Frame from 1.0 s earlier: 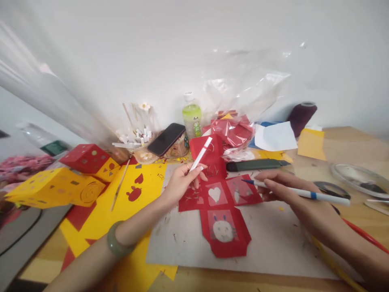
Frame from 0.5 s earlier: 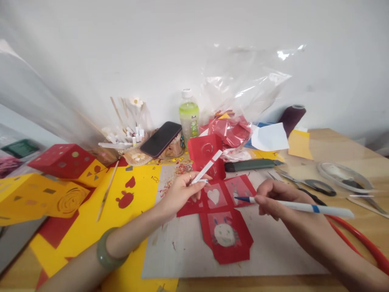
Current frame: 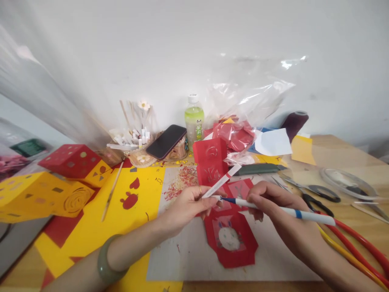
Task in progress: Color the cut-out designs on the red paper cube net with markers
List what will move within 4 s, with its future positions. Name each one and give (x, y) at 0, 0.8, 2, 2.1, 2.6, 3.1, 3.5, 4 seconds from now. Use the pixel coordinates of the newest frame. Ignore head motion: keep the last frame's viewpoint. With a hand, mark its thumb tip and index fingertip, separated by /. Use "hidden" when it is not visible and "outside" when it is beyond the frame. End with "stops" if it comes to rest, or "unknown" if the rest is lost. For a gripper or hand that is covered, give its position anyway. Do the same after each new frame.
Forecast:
white marker with red band: (221, 182) (220, 179) (176, 175) (177, 175) (181, 174) (169, 168) (120, 146) (157, 156)
white marker with blue band: (280, 210) (239, 193) (183, 173) (184, 173) (188, 172) (175, 165) (135, 146) (162, 155)
white marker with green band: hidden hidden hidden hidden (143, 136) (138, 107) (186, 178) (205, 188)
left hand: (221, 198)/(226, 196) (223, 193)/(228, 198) (194, 180)/(211, 201) (195, 180)/(211, 202) (205, 179)/(208, 198) (186, 169)/(197, 181) (152, 142)/(169, 139) (178, 156)/(186, 154)
right hand: (247, 193)/(254, 208) (219, 180)/(227, 196) (138, 132)/(135, 129) (137, 130)/(134, 129) (145, 135)/(147, 134) (140, 99)/(142, 106) (161, 135)/(172, 122) (180, 161)/(195, 159)

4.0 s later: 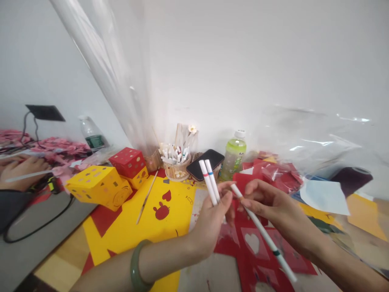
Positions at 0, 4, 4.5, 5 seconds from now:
white marker with red band: (208, 182) hidden (187, 166) (269, 183)
white marker with blue band: (213, 182) hidden (193, 164) (265, 182)
white marker with green band: (264, 233) hidden (215, 215) (278, 259)
white marker with yellow band: hidden hidden (212, 170) (291, 204)
white marker with orange band: hidden hidden (241, 207) outside
right hand: (239, 197)/(248, 198) (163, 136)/(164, 137) (250, 171)/(246, 174) (306, 237)/(295, 213)

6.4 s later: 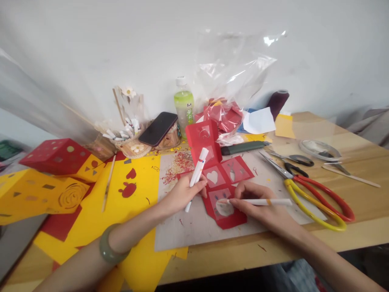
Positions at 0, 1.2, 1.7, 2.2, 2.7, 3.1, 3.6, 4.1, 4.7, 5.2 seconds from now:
white marker with orange band: (258, 202) (254, 207) (255, 207) (255, 208) (256, 210) (255, 208) (254, 211) (255, 213) (260, 214) (262, 214)
right hand: (229, 197)/(239, 204) (231, 203)/(243, 210) (231, 204)/(243, 210) (229, 204)/(243, 211) (230, 204)/(243, 212) (228, 201)/(239, 211) (230, 202)/(239, 211) (230, 205)/(238, 213) (231, 201)/(242, 211) (233, 201)/(244, 212)

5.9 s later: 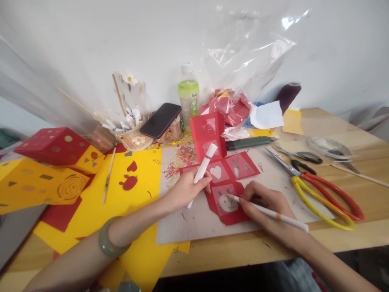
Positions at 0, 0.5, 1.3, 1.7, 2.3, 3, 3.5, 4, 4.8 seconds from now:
white marker with orange band: (267, 212) (274, 202) (277, 207) (277, 207) (276, 206) (277, 206) (282, 208) stops
right hand: (239, 198)/(249, 209) (244, 192)/(255, 202) (247, 195)/(258, 205) (248, 196)/(259, 205) (247, 194)/(259, 204) (247, 194)/(261, 205) (249, 196)/(264, 206) (250, 198)/(268, 207) (250, 200)/(266, 209)

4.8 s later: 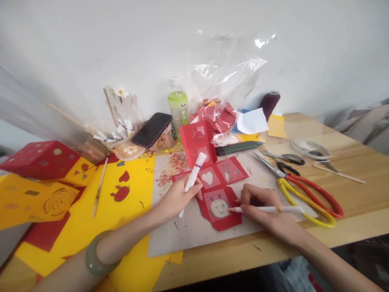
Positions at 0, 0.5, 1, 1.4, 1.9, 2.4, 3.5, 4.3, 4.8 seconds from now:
right hand: (239, 203)/(253, 211) (238, 200)/(252, 209) (240, 201)/(254, 209) (237, 200)/(251, 209) (236, 200)/(250, 209) (237, 197)/(249, 207) (237, 194)/(248, 205) (233, 199)/(246, 208) (233, 200)/(245, 209)

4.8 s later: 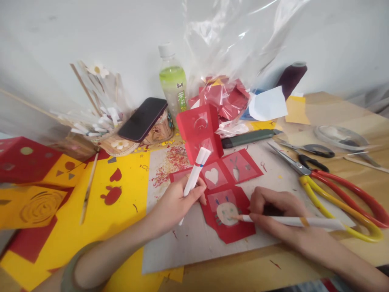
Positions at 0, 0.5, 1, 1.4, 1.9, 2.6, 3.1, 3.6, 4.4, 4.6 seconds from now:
white marker with orange band: (288, 221) (285, 222) (280, 223) (282, 226) (282, 226) (281, 228) (274, 227) (274, 227) (286, 232) (290, 233)
right hand: (246, 207)/(262, 220) (245, 211)/(258, 223) (241, 211)/(254, 223) (241, 212)/(253, 224) (243, 215)/(257, 228) (243, 218)/(258, 230) (240, 220)/(249, 228) (240, 221)/(249, 230) (245, 222)/(264, 232) (248, 222)/(265, 231)

